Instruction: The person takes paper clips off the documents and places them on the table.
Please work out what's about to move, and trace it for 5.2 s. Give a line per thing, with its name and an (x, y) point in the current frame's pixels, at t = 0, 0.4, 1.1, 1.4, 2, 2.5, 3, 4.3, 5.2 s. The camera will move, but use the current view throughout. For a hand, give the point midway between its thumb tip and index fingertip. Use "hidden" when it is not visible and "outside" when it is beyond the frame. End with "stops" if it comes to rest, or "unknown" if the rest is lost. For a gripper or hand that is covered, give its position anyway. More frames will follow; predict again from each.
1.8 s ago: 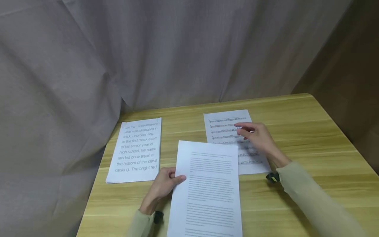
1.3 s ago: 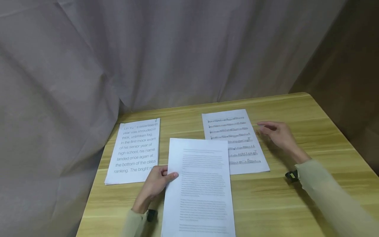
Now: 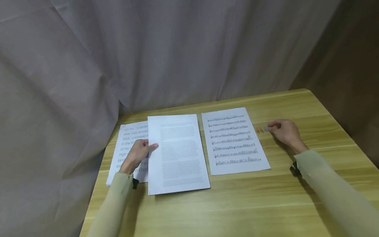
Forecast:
small-print text document: (176, 152) (178, 147) (181, 147) stops
large-print text document: (128, 147) (128, 147) (128, 147) (128, 147) (128, 147) (128, 147) (128, 147) (125, 151) (102, 149)
green paper clip: (156, 122) (156, 122) (156, 122) (156, 122) (156, 122) (156, 122) (156, 122) (149, 123) (146, 108)
yellow paper clip: (124, 126) (124, 126) (124, 126) (124, 126) (124, 126) (124, 126) (124, 126) (116, 120) (93, 110)
left hand: (164, 144) (166, 139) (168, 139) (166, 137) (167, 137) (159, 139) (131, 145) (118, 146) (109, 146)
right hand: (274, 127) (274, 127) (275, 126) (275, 127) (277, 125) (275, 127) (259, 138) (243, 153) (235, 154)

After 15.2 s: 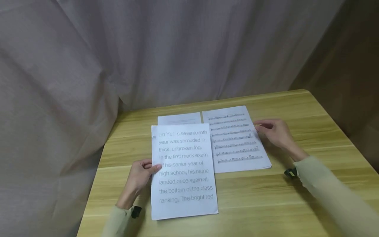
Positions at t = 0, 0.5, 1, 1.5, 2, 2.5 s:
large-print text document: (183, 169) (161, 162) (146, 159) (134, 154) (129, 149) (127, 150)
yellow paper clip: (256, 127) (272, 126) (275, 127) stops
left hand: (168, 164) (147, 159) (132, 156) (121, 151) (116, 145) (116, 145)
right hand: (261, 125) (277, 123) (281, 123) stops

